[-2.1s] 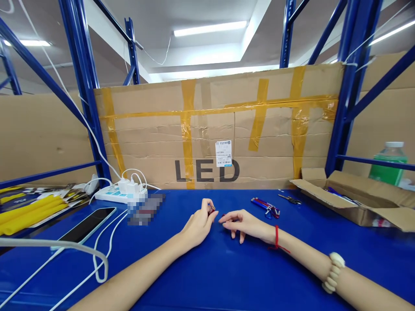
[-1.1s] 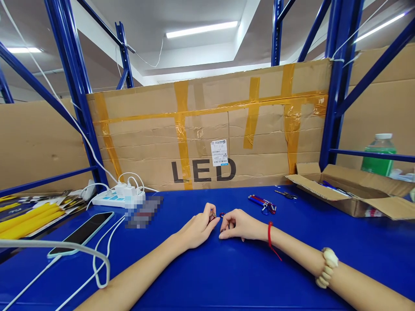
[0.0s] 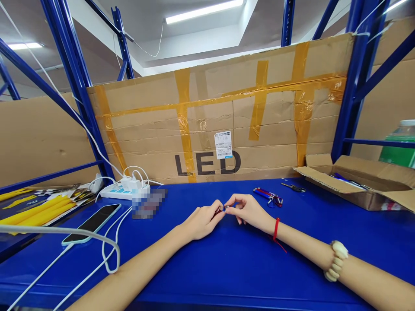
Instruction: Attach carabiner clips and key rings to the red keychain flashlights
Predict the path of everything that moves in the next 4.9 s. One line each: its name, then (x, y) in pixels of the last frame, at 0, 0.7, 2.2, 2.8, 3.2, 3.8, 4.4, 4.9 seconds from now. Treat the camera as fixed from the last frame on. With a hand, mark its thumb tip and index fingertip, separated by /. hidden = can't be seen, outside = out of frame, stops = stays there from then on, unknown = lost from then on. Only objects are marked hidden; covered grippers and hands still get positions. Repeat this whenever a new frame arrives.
red keychain flashlight: (220, 209) (220, 210) (220, 206) (223, 212) (227, 221) (226, 220) (222, 212) (220, 208)
small silver key ring: (224, 208) (225, 207) (224, 205) (227, 212) (231, 221) (230, 220) (226, 211) (224, 207)
left hand: (224, 213)/(221, 216) (224, 213)/(223, 216) (221, 207)/(224, 211) (223, 213)/(228, 215) (228, 223)/(230, 225) (226, 222)/(227, 226) (223, 214)/(227, 217) (221, 209)/(227, 208)
right hand: (222, 210)/(227, 210) (224, 202)/(225, 208) (225, 201)/(227, 204) (226, 213)/(231, 214) (229, 224)/(235, 224) (229, 219)/(236, 230) (225, 212)/(236, 226) (224, 208)/(231, 216)

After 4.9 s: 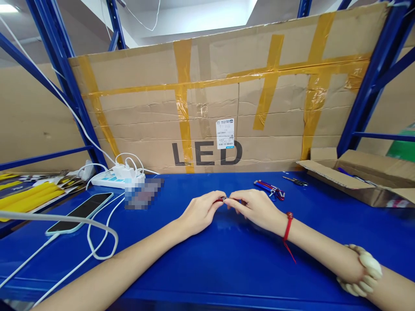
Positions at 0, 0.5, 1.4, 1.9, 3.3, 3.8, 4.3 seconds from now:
red keychain flashlight: (220, 200) (220, 199) (220, 200) (221, 204) (223, 210) (221, 198) (219, 199)
small silver key ring: (224, 199) (226, 199) (226, 199) (227, 203) (227, 207) (225, 199) hidden
left hand: (222, 201)/(227, 201) (221, 200)/(227, 200) (222, 201)/(227, 201) (223, 206)/(226, 207) (224, 210)/(222, 217) (220, 200)/(226, 200) (220, 200)/(226, 201)
right hand: (225, 201)/(231, 209) (231, 199)/(226, 199) (234, 198)/(229, 200) (231, 204)/(228, 205) (229, 207)/(233, 221) (220, 203)/(225, 220) (221, 199)/(225, 215)

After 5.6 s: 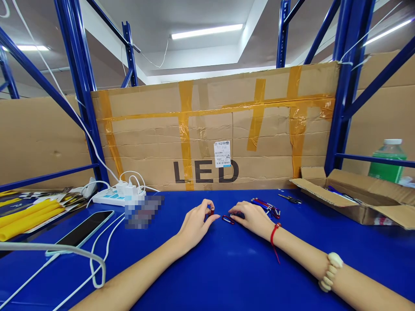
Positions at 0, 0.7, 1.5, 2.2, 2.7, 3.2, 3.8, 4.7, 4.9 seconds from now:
red keychain flashlight: (209, 213) (210, 215) (213, 218) (213, 216) (214, 216) (213, 216) (217, 217) (220, 222) (222, 224)
left hand: (218, 214)/(214, 211) (219, 218)/(214, 214) (222, 220)/(218, 221) (220, 218)/(218, 220) (220, 218)/(218, 219) (220, 218)/(219, 220) (220, 218)/(221, 222) (221, 223)/(226, 227) (223, 226)/(229, 231)
right hand: (233, 215)/(229, 215) (236, 217)/(231, 214) (230, 215)/(232, 213) (223, 214)/(226, 212) (226, 214)/(224, 208) (229, 205)/(224, 204) (225, 211)/(220, 207) (223, 222)/(225, 223) (224, 228)/(227, 226)

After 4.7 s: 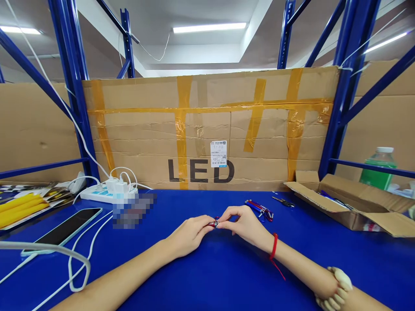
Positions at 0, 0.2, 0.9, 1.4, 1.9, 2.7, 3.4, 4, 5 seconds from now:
red keychain flashlight: (211, 224) (213, 227) (216, 236) (213, 232) (211, 219) (212, 224) stops
small silver key ring: (216, 224) (218, 226) (221, 237) (217, 231) (214, 219) (217, 224) stops
left hand: (212, 225)/(218, 229) (214, 228)/(220, 233) (215, 238)/(219, 244) (215, 233)/(219, 238) (211, 220)/(218, 220) (215, 225)/(221, 229) (213, 229)/(216, 232) (212, 229)/(211, 233) (214, 229)/(214, 231)
right hand: (215, 224)/(217, 225) (215, 230)/(219, 228) (219, 236)/(223, 247) (214, 233)/(222, 249) (214, 220)/(217, 229) (221, 220)/(220, 224) (218, 224)/(221, 228) stops

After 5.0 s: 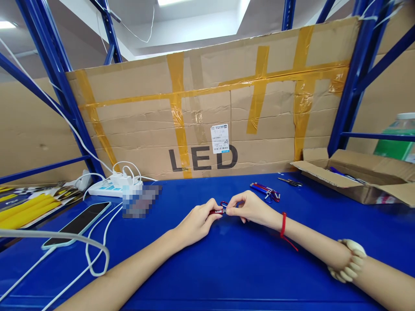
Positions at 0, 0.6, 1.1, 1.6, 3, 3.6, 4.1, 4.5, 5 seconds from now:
red keychain flashlight: (217, 211) (218, 217) (217, 210) (213, 201) (219, 215) (219, 215) (218, 209) (218, 207) (221, 210)
small silver key ring: (224, 211) (224, 218) (222, 210) (219, 200) (225, 215) (224, 214) (224, 208) (223, 206) (224, 211)
left hand: (220, 213)/(220, 216) (220, 218)/(219, 224) (218, 210)/(224, 213) (214, 202)/(221, 201) (220, 218)/(220, 222) (220, 217)/(221, 221) (221, 212)/(222, 214) (220, 210)/(225, 208) (220, 212)/(227, 216)
right hand: (223, 211)/(227, 215) (227, 216)/(232, 228) (220, 206)/(228, 222) (221, 203)/(222, 201) (223, 215)/(227, 216) (224, 214)/(233, 227) (223, 208)/(232, 223) stops

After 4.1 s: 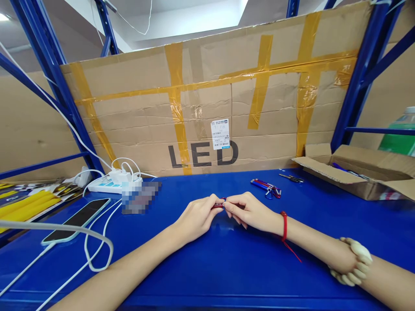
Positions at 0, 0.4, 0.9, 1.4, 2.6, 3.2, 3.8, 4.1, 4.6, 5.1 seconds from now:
red keychain flashlight: (218, 206) (218, 203) (221, 206) (221, 208) (217, 199) (220, 207) (218, 209) (218, 206) (219, 205) (220, 214)
small silver key ring: (224, 204) (223, 203) (224, 207) (225, 207) (222, 198) (226, 207) (224, 208) (224, 205) (225, 204) (227, 213)
left hand: (221, 208)/(222, 211) (220, 206)/(225, 205) (220, 208)/(227, 212) (221, 210)/(230, 211) (217, 199)/(225, 200) (221, 208)/(225, 212) (220, 210)/(224, 211) (220, 208)/(226, 206) (220, 206)/(224, 208) (222, 216)/(224, 220)
right hand: (222, 204)/(232, 219) (222, 204)/(229, 218) (225, 206)/(229, 217) (225, 207)/(230, 219) (226, 200)/(226, 196) (226, 208)/(230, 209) (223, 207)/(227, 213) (222, 207)/(228, 214) (223, 204)/(228, 209) (228, 210)/(234, 220)

